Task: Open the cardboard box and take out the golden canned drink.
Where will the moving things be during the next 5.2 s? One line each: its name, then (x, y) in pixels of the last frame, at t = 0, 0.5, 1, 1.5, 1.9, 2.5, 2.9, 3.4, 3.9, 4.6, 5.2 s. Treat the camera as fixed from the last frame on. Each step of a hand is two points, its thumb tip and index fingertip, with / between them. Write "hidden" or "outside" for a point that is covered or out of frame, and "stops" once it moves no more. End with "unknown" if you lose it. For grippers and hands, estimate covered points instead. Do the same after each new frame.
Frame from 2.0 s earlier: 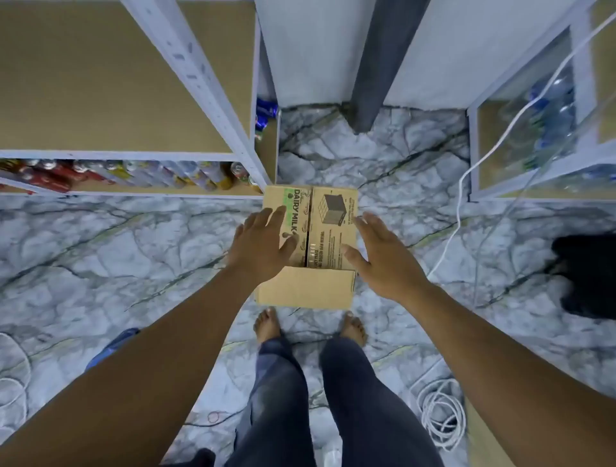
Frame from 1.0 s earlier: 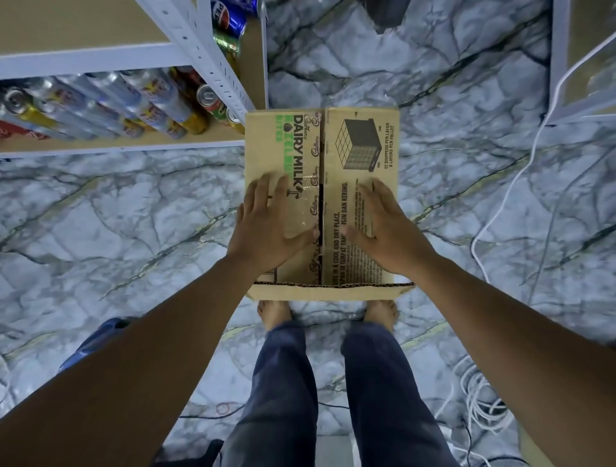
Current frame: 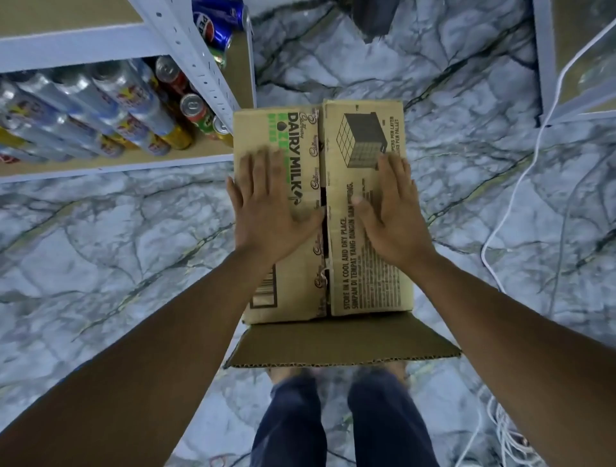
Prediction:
cardboard Dairy Milk box: (325, 226) (325, 218) (322, 225) (326, 224) (330, 235) (331, 228) (331, 224) (335, 228) (277, 316) outside outside
left hand: (324, 207)/(273, 148) (320, 198)/(269, 138) (296, 195)/(239, 135) (281, 191)/(274, 144) (301, 204)/(268, 156) (206, 217)/(137, 145) (203, 217)/(134, 146) (207, 217)/(141, 144) (153, 321)/(71, 269) outside outside
right hand: (358, 194)/(383, 156) (369, 173)/(388, 134) (321, 215)/(360, 149) (349, 210)/(343, 173) (364, 206)/(385, 168) (456, 202)/(513, 131) (457, 202)/(513, 129) (449, 207)/(502, 126) (400, 238)/(419, 152) (70, 290)/outside outside

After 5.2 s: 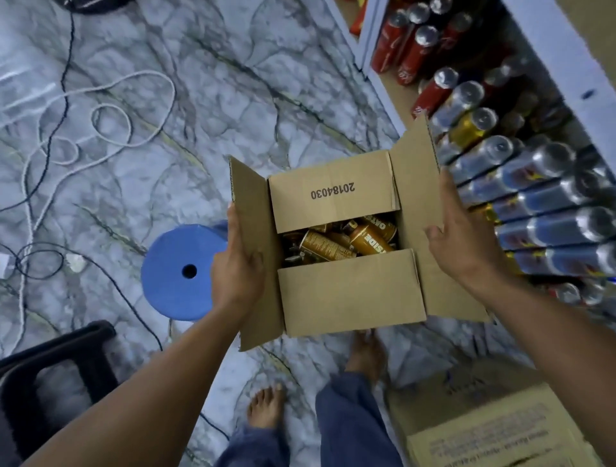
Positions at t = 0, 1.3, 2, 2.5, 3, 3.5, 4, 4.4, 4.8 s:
cardboard Dairy Milk box: (343, 243) (350, 202) (346, 208) (347, 207) (357, 204) (390, 188) (385, 186) (393, 190) (394, 190)
left hand: (250, 250)/(222, 202) (286, 231)/(242, 201) (307, 207)/(272, 195) (306, 210)/(276, 197) (326, 207)/(291, 190) (362, 189)/(325, 175) (359, 191)/(325, 169) (376, 185)/(378, 125) (372, 188)/(384, 127)
right hand: (428, 226)/(449, 167) (412, 190)/(414, 143) (375, 191)/(394, 165) (372, 190)/(390, 165) (382, 186)/(402, 162) (415, 169)/(435, 145) (427, 184)/(455, 172) (417, 193)/(468, 210) (408, 190)/(465, 211)

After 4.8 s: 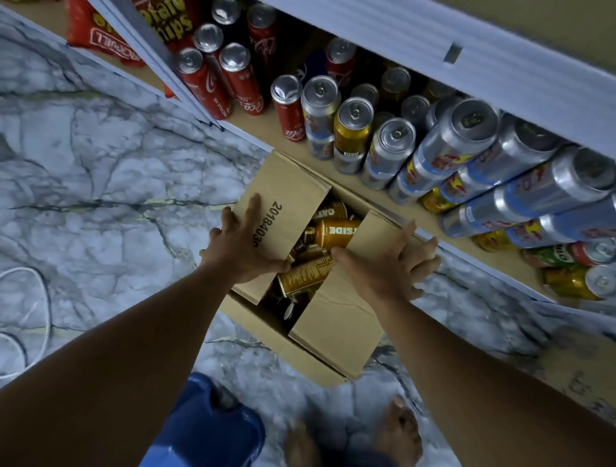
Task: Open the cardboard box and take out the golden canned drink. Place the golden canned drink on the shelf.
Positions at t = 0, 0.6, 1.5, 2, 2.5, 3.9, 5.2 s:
cardboard Dairy Milk box: (313, 265) (309, 248) (301, 249) (304, 271) (311, 268) (336, 276) (336, 276)
golden Oatside drink can: (337, 233) (337, 233) (337, 233) (337, 233) (337, 233) (337, 233) (334, 219)
golden Oatside drink can: hidden hidden (344, 292) (344, 292) (344, 292) (344, 292) (373, 291)
left hand: (290, 271)/(256, 193) (299, 253)/(292, 172) (297, 231)/(306, 188) (250, 207)/(217, 134) (262, 208)/(248, 174) (339, 223)/(336, 183) (348, 226)/(357, 184)
right hand: (330, 249)/(412, 223) (334, 248)/(405, 214) (354, 248)/(375, 232) (432, 310)/(499, 297) (397, 301)/(440, 290) (398, 252)/(436, 238) (382, 259)/(426, 238)

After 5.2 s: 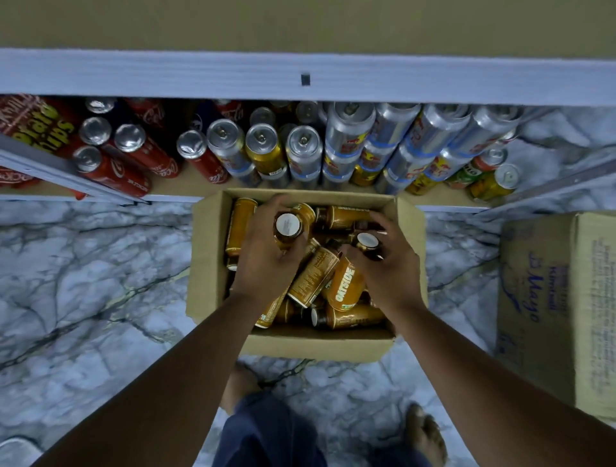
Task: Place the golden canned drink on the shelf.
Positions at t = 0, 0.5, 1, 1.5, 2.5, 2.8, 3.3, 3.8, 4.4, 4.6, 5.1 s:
golden Oatside drink can: (289, 234) (274, 162) hidden hidden hidden hidden hidden hidden hidden hidden hidden
golden Oatside drink can: (350, 275) (482, 186) hidden hidden hidden hidden hidden hidden hidden hidden hidden
left hand: (303, 234)/(292, 198) (333, 172)/(281, 66) unknown
right hand: (343, 246)/(367, 212) (452, 171)/(533, 44) unknown

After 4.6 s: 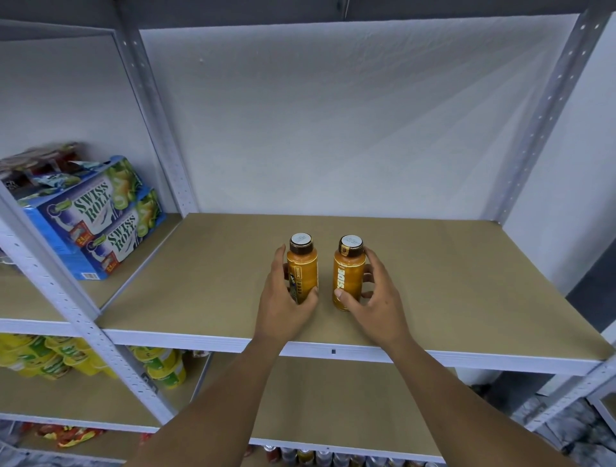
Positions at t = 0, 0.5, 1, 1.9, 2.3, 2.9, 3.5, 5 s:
golden Oatside drink can: (302, 269) (301, 269) (301, 268) (311, 272) (313, 274) (300, 270) (222, 247) (211, 202)
golden Oatside drink can: (349, 272) (350, 271) (349, 271) (343, 273) (345, 273) (330, 270) (247, 246) (231, 201)
left hand: (318, 288)/(280, 244) (318, 289)/(280, 245) (316, 289)/(276, 245) (323, 293)/(290, 247) (323, 272)/(292, 224) (307, 265)/(295, 229) (225, 242)/(217, 210) (209, 195)/(201, 172)
right hand: (336, 290)/(366, 246) (336, 291)/(366, 247) (338, 290)/(368, 247) (334, 294)/(356, 249) (341, 273)/(365, 226) (322, 268)/(332, 230) (237, 243)/(248, 212) (222, 195)/(230, 173)

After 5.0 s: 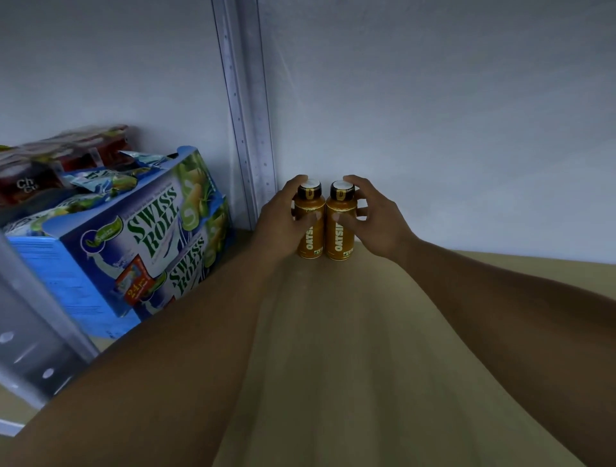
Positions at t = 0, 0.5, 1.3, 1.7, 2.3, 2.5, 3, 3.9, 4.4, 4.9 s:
left hand: (314, 212)/(302, 175) (313, 209)/(301, 174) (314, 210)/(301, 174) (317, 225)/(284, 180) (368, 299)/(354, 286) (437, 354)/(418, 337) outside outside outside outside
right hand: (336, 213)/(346, 179) (335, 211)/(344, 176) (335, 212)/(345, 177) (336, 224)/(361, 180) (400, 308)/(394, 285) (470, 361)/(458, 332) outside outside outside outside

